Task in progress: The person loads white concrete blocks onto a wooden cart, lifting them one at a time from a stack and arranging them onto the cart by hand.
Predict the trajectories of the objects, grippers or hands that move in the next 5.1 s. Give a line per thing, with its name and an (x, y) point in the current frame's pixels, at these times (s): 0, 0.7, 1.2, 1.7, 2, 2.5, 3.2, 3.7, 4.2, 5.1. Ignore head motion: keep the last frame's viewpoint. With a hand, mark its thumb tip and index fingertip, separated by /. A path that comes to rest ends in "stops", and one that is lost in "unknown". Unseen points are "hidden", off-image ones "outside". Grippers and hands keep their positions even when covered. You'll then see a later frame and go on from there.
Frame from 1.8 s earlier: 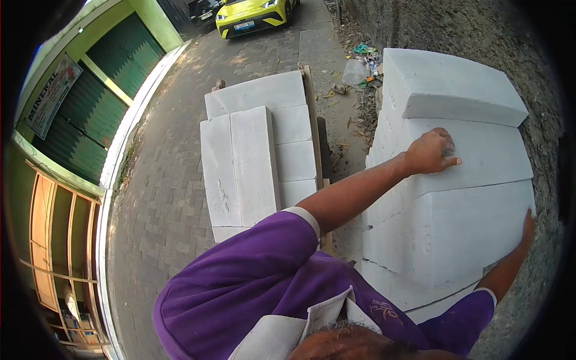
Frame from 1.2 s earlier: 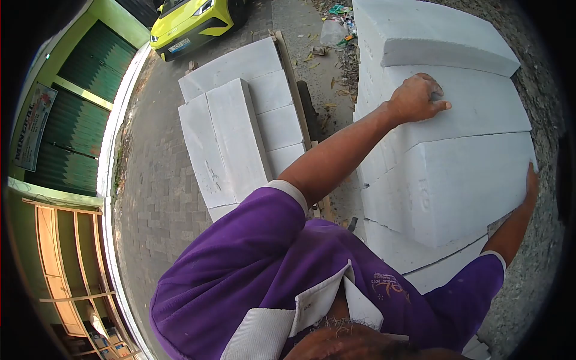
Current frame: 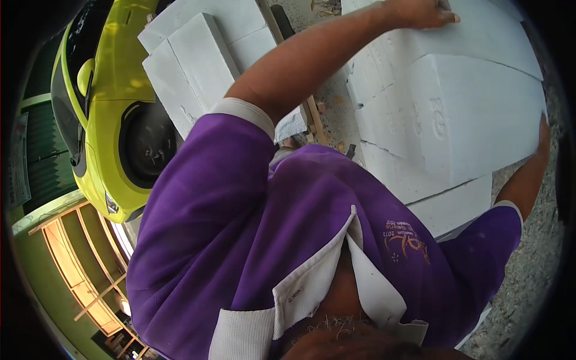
smooth white concrete block: (205, 61) (205, 61) (205, 61) (205, 61) (205, 61) (205, 61) (205, 61) (205, 61) (209, 76) (214, 72)
left hand: (455, 19)/(442, 9) (454, 16)/(444, 9) (454, 11)/(443, 4) (449, 13)/(442, 9) (452, 18)/(443, 11) (247, 134)/(244, 125) (219, 218)/(219, 218) (211, 196)/(213, 199) (205, 192)/(210, 196) (181, 157)/(185, 161)
right hand: (533, 113)/(539, 125) (533, 113)/(538, 124) (537, 109)/(536, 117) (536, 181)/(534, 183) (399, 204)/(401, 201) (364, 197)/(369, 193) (255, 135)/(262, 129) (190, 69)/(198, 63) (170, 42)/(171, 31) (173, 37)/(183, 28)

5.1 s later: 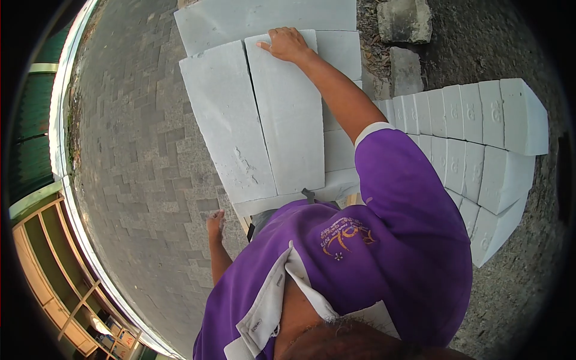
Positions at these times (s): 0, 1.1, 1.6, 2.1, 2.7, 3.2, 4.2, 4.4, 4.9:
smooth white concrete block: (288, 112) (318, 120) (318, 120) (318, 120) (318, 120) (318, 120) (329, 127) (325, 135) (306, 164)
chipped white concrete block: (228, 122) (228, 122) (236, 121) (247, 124) (250, 107) (230, 96) (198, 88) stops
left hand: (222, 210)/(223, 211) (219, 195)/(227, 204) (227, 200)/(233, 205) (216, 194)/(222, 204) (179, 169)/(194, 164) (154, 93)/(150, 102) (271, 145)/(270, 154) (259, 141)/(257, 151) (230, 158)/(228, 164)
right hand: (259, 45)/(272, 36) (292, 42)/(303, 26) (178, 75)/(188, 60) (218, 44)/(231, 32) (263, 27)/(285, 28) (326, 13)/(337, 14) (394, 62)/(402, 70) (400, 92)/(403, 103) (374, 140)/(373, 149)

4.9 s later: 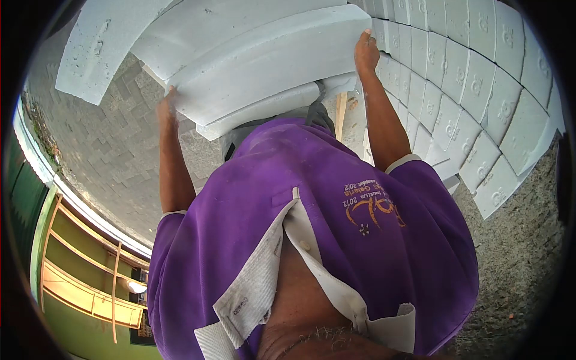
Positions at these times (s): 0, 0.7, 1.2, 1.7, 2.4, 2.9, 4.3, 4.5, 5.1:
smooth white concrete block: (270, 67) (263, 73) (257, 79) (254, 76) (264, 70) stops
chipped white concrete block: (104, 38) (104, 38) (104, 38) (104, 38) (104, 38) hidden (240, 22) (239, 18) (246, 17)
left hand: (173, 86)/(176, 92) (171, 96)/(172, 98) (148, 96)/(165, 94) (164, 92)/(171, 90) (65, 118)/(75, 109) unknown
right hand: (367, 30)/(366, 41) (310, 121)/(317, 116) (346, 62)/(369, 62) (344, 22)/(360, 29) unknown

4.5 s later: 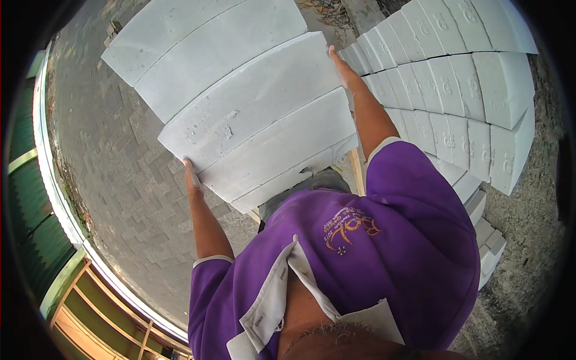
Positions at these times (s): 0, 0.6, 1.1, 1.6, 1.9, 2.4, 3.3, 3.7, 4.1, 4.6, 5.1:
white concrete block with stamped end: (510, 157) (510, 157) (510, 157) (510, 157) (510, 157) (521, 149) (516, 161) (516, 159) (497, 178) (486, 157) (479, 146)
left hand: (184, 157)/(192, 157) (192, 159)/(198, 162) (201, 166)/(204, 167) (231, 206)/(221, 202) (281, 188)/(264, 173) (512, 167)/(510, 133) (510, 176)/(510, 150) (510, 182)/(509, 150) (490, 203)/(494, 167) (484, 199)/(465, 169) (487, 202)/(466, 168)
right hand: (335, 44)/(330, 54) (338, 43)/(333, 55) (384, 89)/(382, 91) (510, 220)/(508, 213) (520, 199)/(519, 197) (515, 180)/(516, 176) (517, 202)/(519, 194) (517, 197)/(518, 189) (495, 222)/(501, 213) (536, 157)/(540, 159) (527, 116)/(521, 114)

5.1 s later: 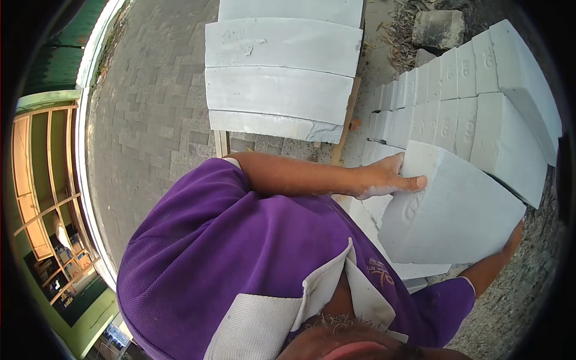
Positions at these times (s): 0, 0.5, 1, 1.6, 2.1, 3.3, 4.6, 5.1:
white concrete block with stamped end: (452, 207) (420, 159) (361, 121) (273, 48) outside (286, 8) (281, 2) (284, 0)
left hand: (428, 181)/(419, 164) (362, 74)/(380, 97) (234, 23)/(274, 39) (171, 9)/(195, 13) outside outside/(220, 8) (220, 2)/(218, 13) (219, 3)/(213, 18)
right hand: (520, 215)/(512, 216) (505, 228)/(494, 235) (480, 195)/(473, 217) (383, 39)/(399, 65) outside outside/(369, 6) outside outside

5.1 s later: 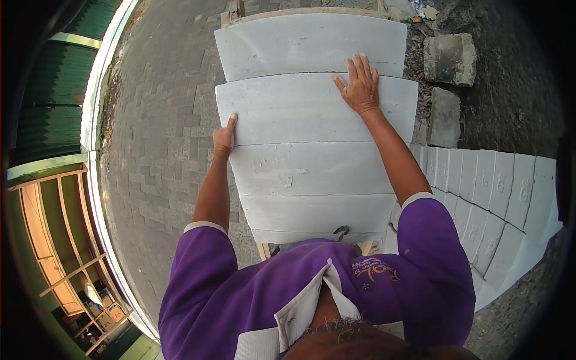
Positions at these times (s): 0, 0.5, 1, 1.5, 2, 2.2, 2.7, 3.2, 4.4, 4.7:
white concrete block with stamped end: (544, 198) (544, 198) (544, 198) (544, 198) (544, 198) (544, 198) (544, 198) (544, 198) (541, 230) (540, 245)
left hand: (234, 116)/(230, 130) (231, 130)/(227, 136) (253, 255)/(246, 253) (255, 252)/(254, 247) (274, 248)/(270, 242) (280, 255)/(276, 249) (346, 236)/(332, 210) (532, 238)/(550, 199) (553, 239)/(547, 213) (540, 267)/(540, 236)
right hand: (334, 78)/(350, 60) (340, 228)/(350, 211) (370, 290)/(374, 291) (369, 285)/(380, 271) (403, 316)/(411, 306) (432, 331)/(437, 324) (492, 317)/(500, 314) (509, 278)/(517, 272) (524, 298)/(531, 289) (532, 296)/(535, 279)

